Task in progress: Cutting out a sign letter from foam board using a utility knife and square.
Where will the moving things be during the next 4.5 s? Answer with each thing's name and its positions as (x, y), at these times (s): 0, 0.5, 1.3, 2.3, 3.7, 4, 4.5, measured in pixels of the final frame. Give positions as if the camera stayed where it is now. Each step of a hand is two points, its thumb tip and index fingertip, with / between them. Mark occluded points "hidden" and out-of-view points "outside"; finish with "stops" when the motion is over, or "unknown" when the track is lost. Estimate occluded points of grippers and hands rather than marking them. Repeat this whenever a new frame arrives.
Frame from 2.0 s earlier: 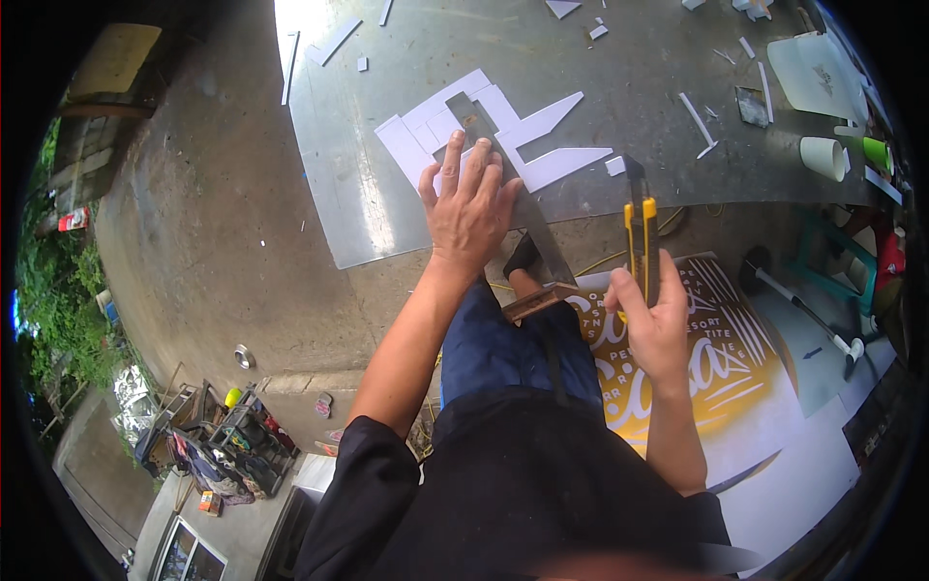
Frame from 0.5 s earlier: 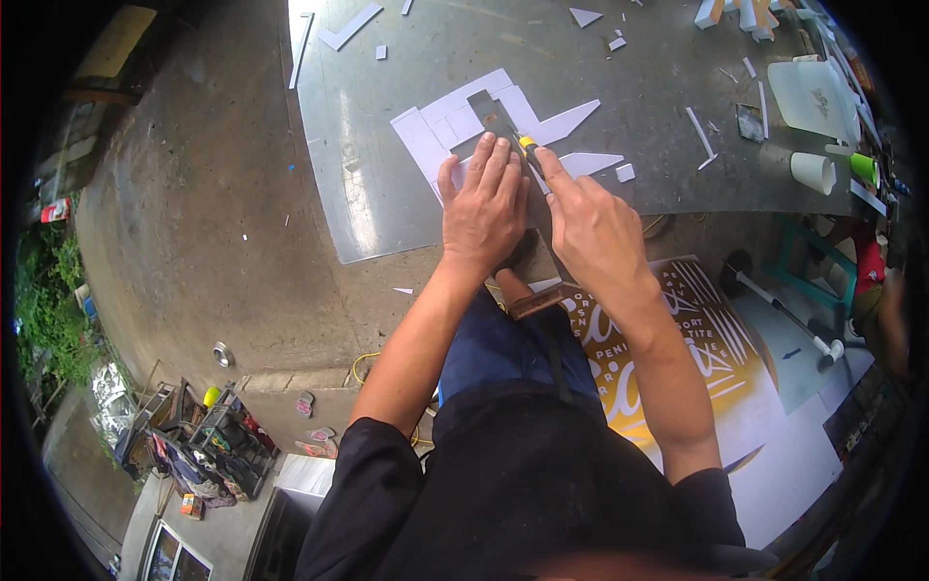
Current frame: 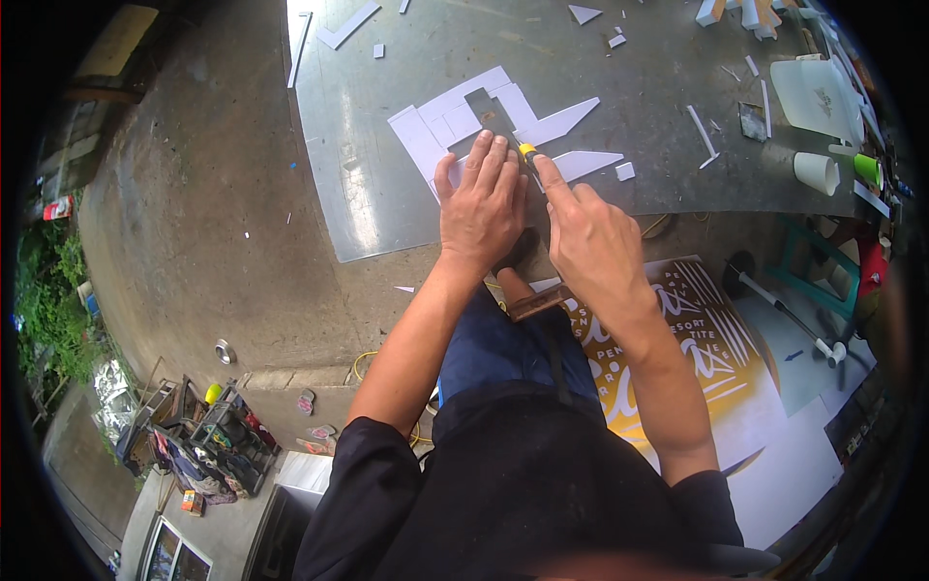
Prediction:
yellow and black utility knife: (539, 170) (539, 171) (547, 187) (540, 159) (545, 183) (553, 196) (561, 170)
right hand: (558, 209)/(545, 159) (557, 209)/(545, 160) (565, 254)/(555, 178) (555, 197)/(544, 147) (561, 225)/(550, 172) (556, 268)/(560, 188) (582, 212)/(573, 159)

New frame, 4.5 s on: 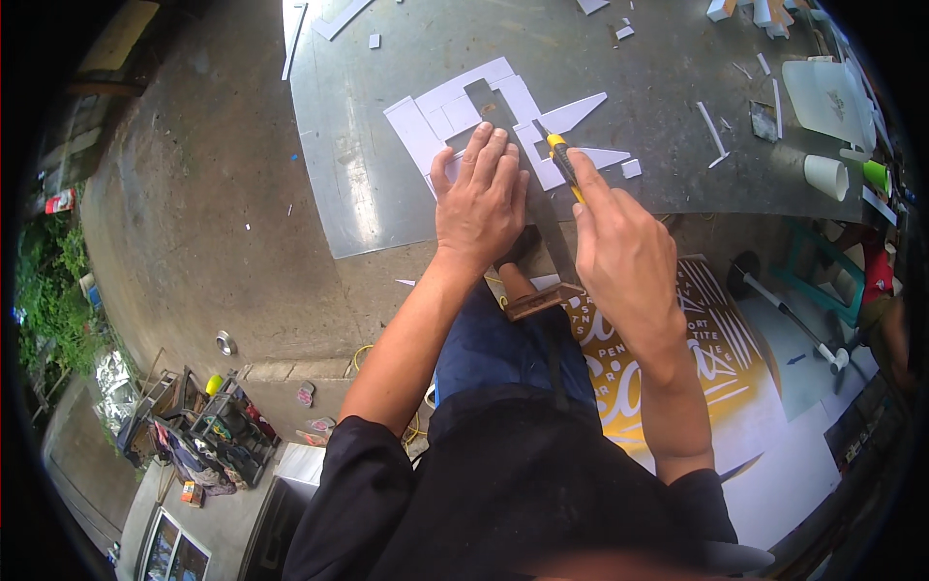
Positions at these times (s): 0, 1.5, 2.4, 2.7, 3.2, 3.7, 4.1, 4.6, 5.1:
yellow and black utility knife: (566, 166) (555, 194) (551, 207) (549, 213) (559, 213) (561, 182) (547, 179) stops
metal try square with brown handle: (536, 200) (534, 200) (520, 199) (516, 188) (520, 181) (525, 175) (525, 179) stops
right hand: (588, 210)/(579, 154) (569, 241)/(563, 186) (567, 254)/(559, 194) (573, 260)/(558, 205) (574, 259)/(562, 207) (586, 236)/(575, 182) (571, 232)/(559, 175) stops

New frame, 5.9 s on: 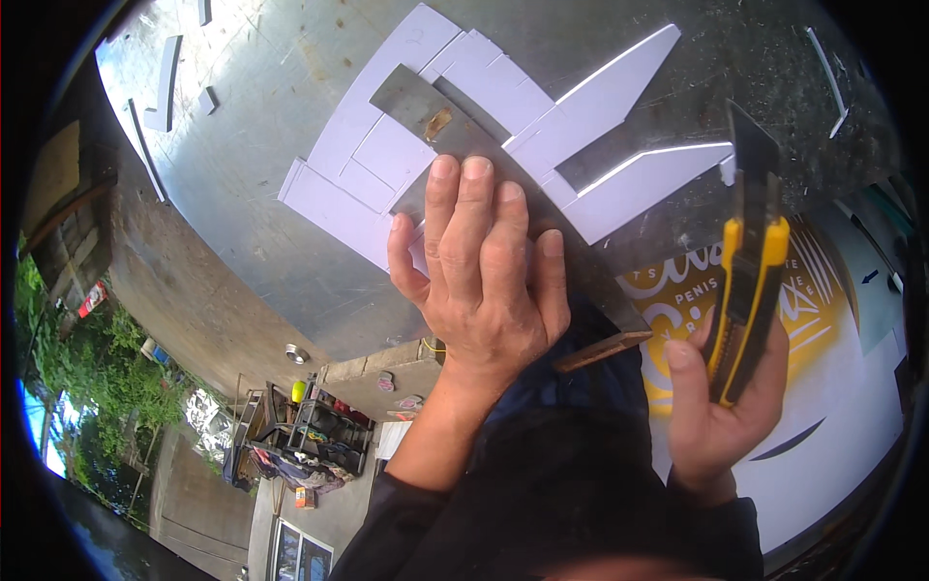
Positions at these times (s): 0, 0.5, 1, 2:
yellow and black utility knife: (749, 269) (695, 302) (779, 309) (886, 155)
metal try square with brown handle: (543, 214) (528, 230) (707, 167) (806, 94)
left hand: (542, 231)/(512, 185) (547, 237)/(500, 190) (577, 233)/(510, 162) unknown
right hand: (677, 332)/(736, 273) (625, 333)/(650, 324) (714, 314)/(738, 317) (842, 150)/(857, 162)

